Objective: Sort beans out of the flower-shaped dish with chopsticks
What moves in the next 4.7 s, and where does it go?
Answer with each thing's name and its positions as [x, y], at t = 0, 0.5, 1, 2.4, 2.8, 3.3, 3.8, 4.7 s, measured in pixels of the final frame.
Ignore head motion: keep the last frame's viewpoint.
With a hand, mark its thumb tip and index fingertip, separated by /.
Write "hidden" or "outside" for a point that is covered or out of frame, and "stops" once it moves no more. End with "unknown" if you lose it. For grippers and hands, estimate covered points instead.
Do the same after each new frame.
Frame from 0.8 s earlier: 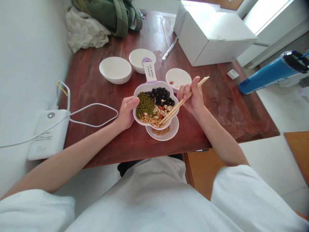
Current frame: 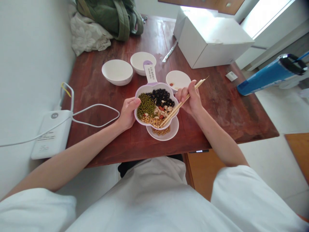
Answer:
pair of wooden chopsticks: [183, 102] [183, 103] [193, 97] [195, 99] [193, 99] [193, 98] [192, 102] [189, 101]
right hand: [197, 79]/[183, 102] [198, 78]/[183, 103] [215, 78]/[192, 101] [213, 86]/[189, 106] [214, 87]/[190, 106] [215, 84]/[190, 106] [220, 83]/[193, 106] [201, 86]/[184, 109]

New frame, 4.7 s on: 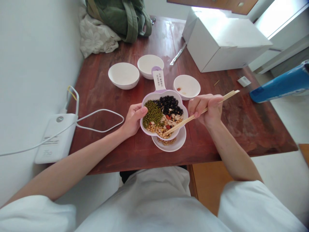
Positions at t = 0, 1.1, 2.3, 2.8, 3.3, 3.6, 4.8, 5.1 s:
pair of wooden chopsticks: [201, 112] [204, 112] [212, 109] [201, 109] [197, 108] [195, 108] [203, 111] [204, 111]
right hand: [217, 97]/[195, 120] [231, 99]/[200, 118] [230, 95]/[204, 117] [210, 97]/[193, 116] [208, 92]/[193, 112] [208, 89]/[193, 111] [213, 98]/[196, 119] [226, 96]/[200, 117]

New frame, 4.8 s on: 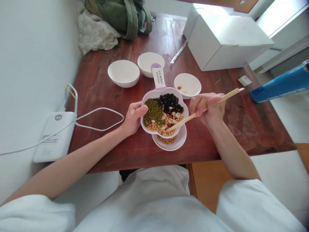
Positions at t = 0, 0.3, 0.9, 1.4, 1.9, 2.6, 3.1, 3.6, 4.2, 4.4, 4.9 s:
pair of wooden chopsticks: [205, 110] [205, 110] [204, 112] [205, 111] [209, 108] [212, 109] [198, 119] [206, 117] stops
right hand: [215, 96]/[197, 118] [229, 95]/[201, 116] [218, 95]/[198, 118] [236, 98]/[205, 116] [226, 95]/[202, 115] [243, 92]/[207, 116] [209, 125]/[187, 124] [227, 116]/[196, 123] [228, 108]/[198, 119] [222, 114]/[194, 120] [217, 118]/[197, 123]

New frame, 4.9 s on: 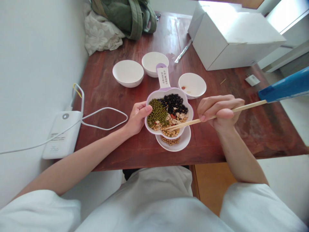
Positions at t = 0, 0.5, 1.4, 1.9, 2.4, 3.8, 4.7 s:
pair of wooden chopsticks: [214, 116] [217, 116] [220, 114] [217, 116] [224, 111] [220, 117] [225, 115]
right hand: [225, 119]/[202, 124] [226, 116]/[204, 123] [240, 105]/[210, 120] [222, 117]/[201, 122] [245, 99]/[214, 119] [222, 118]/[206, 125] [247, 101]/[213, 122]

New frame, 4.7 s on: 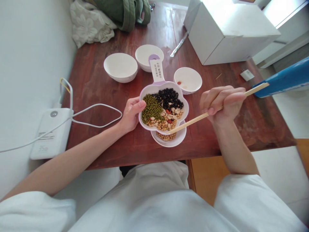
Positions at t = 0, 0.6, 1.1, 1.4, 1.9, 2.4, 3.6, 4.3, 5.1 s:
pair of wooden chopsticks: [219, 109] [220, 111] [224, 117] [215, 110] [212, 109] [217, 108] [214, 113] [219, 109] [210, 113]
right hand: [241, 94]/[208, 116] [234, 105]/[208, 119] [220, 125]/[200, 124] [222, 106]/[200, 118] [221, 101]/[200, 118] [230, 96]/[205, 116] [221, 109]/[200, 120] [235, 97]/[206, 117] [218, 101]/[198, 119]

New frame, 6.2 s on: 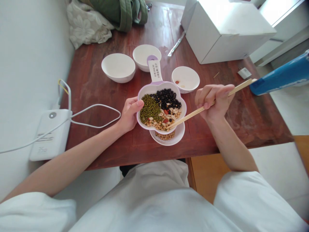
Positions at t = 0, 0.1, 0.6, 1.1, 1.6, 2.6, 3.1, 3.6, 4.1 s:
pair of wooden chopsticks: [210, 105] [211, 106] [222, 108] [222, 105] [223, 94] [200, 89] [197, 95] [199, 101] [198, 101]
right hand: [229, 85]/[206, 110] [226, 89]/[204, 112] [236, 102]/[205, 117] [241, 98]/[205, 116] [215, 110]/[202, 114] [194, 82]/[190, 102] [198, 84]/[190, 103] [202, 90]/[192, 108] [206, 88]/[193, 108]

